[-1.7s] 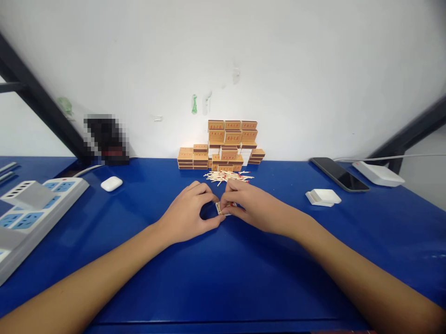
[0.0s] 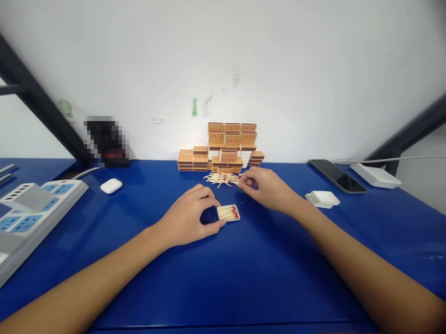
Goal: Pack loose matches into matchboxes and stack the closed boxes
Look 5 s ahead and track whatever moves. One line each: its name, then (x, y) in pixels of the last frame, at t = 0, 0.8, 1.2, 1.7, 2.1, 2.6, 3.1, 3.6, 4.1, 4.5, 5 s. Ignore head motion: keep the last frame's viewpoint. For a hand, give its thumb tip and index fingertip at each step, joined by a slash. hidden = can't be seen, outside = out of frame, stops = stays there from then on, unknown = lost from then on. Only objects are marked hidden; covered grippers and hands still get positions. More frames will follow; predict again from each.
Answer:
small bunch of red-tipped matches: hidden hidden hidden hidden (244, 189) (250, 191) (254, 197) stops
right hand: (242, 182)/(245, 187) (232, 202)/(235, 206) (253, 180)/(252, 183) (242, 184)/(243, 186) (248, 188)/(248, 190) (258, 184)/(257, 188) (255, 185)/(258, 191) (253, 188)/(255, 194) (252, 182)/(256, 188) (261, 185)/(260, 187) (253, 182)/(254, 186)

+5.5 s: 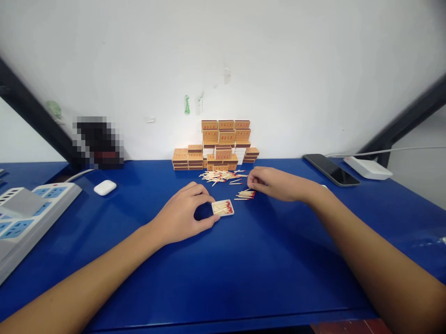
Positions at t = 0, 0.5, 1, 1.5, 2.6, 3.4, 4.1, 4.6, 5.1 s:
small bunch of red-tipped matches: (246, 195) (246, 195) (244, 195) (242, 191) (224, 207) (221, 207) (220, 206) (220, 206) hidden
right hand: (250, 185)/(252, 190) (246, 183)/(249, 186) (243, 199)/(247, 192) (241, 193)/(248, 193) (229, 207)/(228, 211) (229, 202)/(235, 206) (233, 203)/(237, 207) (233, 205)/(234, 209) (226, 210)/(227, 214)

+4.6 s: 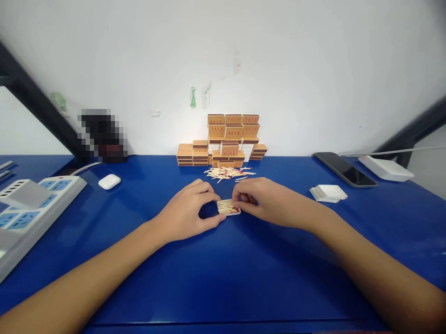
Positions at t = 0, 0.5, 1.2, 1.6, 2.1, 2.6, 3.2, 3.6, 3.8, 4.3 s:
right hand: (239, 204)/(239, 208) (232, 209)/(233, 213) (230, 208)/(236, 212) (229, 208)/(231, 212) (234, 209)/(237, 214) (234, 210)/(240, 214) (226, 210)/(232, 214) (233, 209)/(235, 213) stops

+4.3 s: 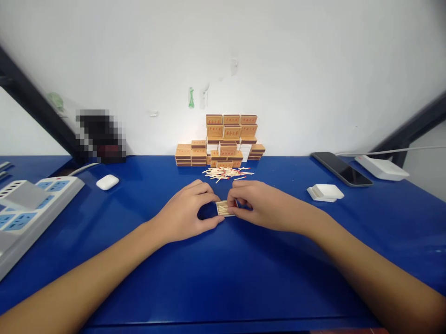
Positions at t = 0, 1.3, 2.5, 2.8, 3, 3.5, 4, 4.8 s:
right hand: (234, 210)/(236, 213) (235, 205)/(233, 208) (234, 205)/(233, 209) (230, 206)/(230, 210) (229, 209)/(230, 212) (227, 209)/(229, 212) (236, 195)/(236, 199) (232, 210)/(228, 216)

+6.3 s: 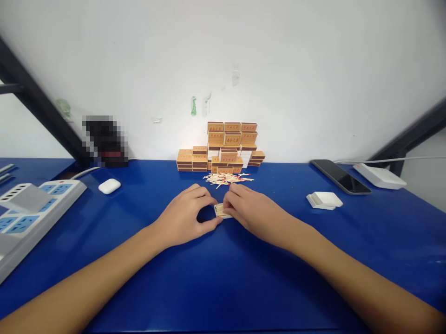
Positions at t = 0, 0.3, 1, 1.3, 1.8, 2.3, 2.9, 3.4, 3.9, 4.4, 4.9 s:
few red-tipped matches: hidden hidden (224, 182) (225, 186) (232, 191) (224, 205) (225, 208) (226, 210) hidden hidden hidden
red-tipped wooden match: hidden hidden hidden hidden hidden hidden hidden (241, 189) (220, 207) (218, 214) (219, 212)
left hand: (222, 218)/(219, 210) (222, 219)/(222, 209) (223, 220)/(222, 209) (222, 220)/(222, 210) (222, 218)/(220, 207) (224, 214)/(222, 207) (222, 211)/(221, 210) (219, 209)/(220, 211) (226, 220)/(221, 207) (223, 218)/(219, 211) (221, 219)/(220, 208)
right hand: (228, 206)/(230, 212) (233, 201)/(235, 203) (226, 183)/(226, 182) (231, 186)/(234, 188) (240, 191)/(245, 195) (230, 207)/(234, 208) (234, 205)/(237, 208) (249, 193)/(254, 197) (228, 210)/(232, 212) (223, 212)/(226, 215) (234, 208)/(235, 212)

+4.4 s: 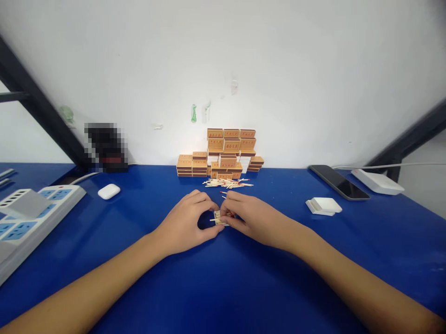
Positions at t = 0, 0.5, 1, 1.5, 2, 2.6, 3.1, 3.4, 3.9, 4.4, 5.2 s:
right hand: (223, 217)/(226, 221) (234, 214)/(235, 218) (220, 221)/(224, 227) (232, 212)/(232, 217) (233, 213)/(234, 217) (231, 217)/(235, 222) (222, 218)/(225, 221) (233, 210)/(233, 216) (235, 215)/(236, 218) stops

